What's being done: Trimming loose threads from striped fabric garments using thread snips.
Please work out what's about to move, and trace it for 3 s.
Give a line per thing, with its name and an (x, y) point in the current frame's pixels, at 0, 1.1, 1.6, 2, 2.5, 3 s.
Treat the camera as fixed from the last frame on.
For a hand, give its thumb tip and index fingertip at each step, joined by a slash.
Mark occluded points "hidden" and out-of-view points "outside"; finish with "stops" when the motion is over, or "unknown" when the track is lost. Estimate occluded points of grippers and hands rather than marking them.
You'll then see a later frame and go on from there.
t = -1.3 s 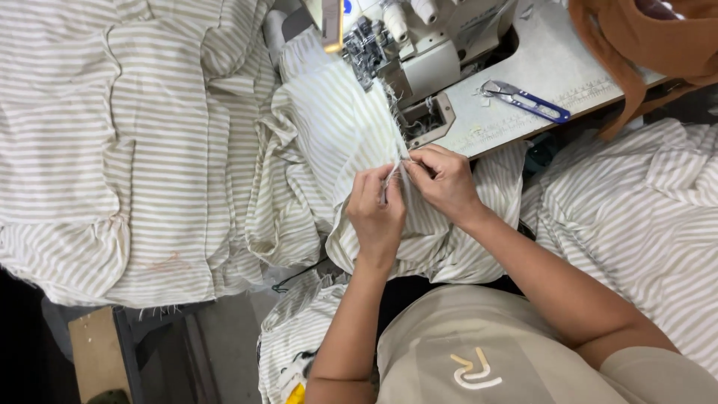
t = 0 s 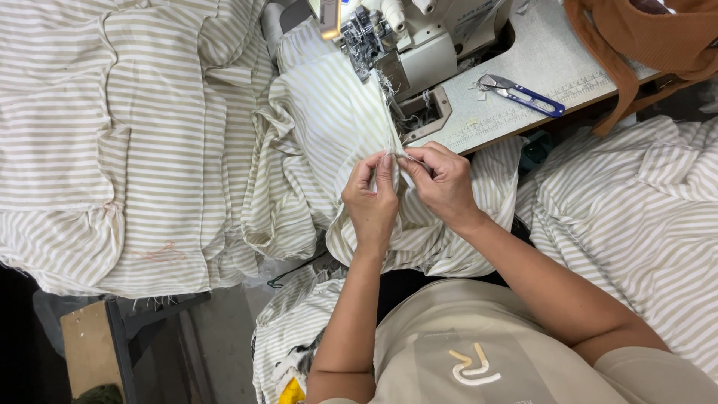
left hand: (387, 156)/(389, 155) (379, 159)/(383, 158) (378, 162)/(381, 162) (384, 174)/(378, 154) (392, 155)/(386, 144) (369, 152)/(369, 143)
right hand: (400, 157)/(400, 157) (397, 161)/(390, 172) (394, 163)/(385, 171) (389, 161)/(376, 166) (391, 154)/(391, 157) (398, 134)/(390, 130)

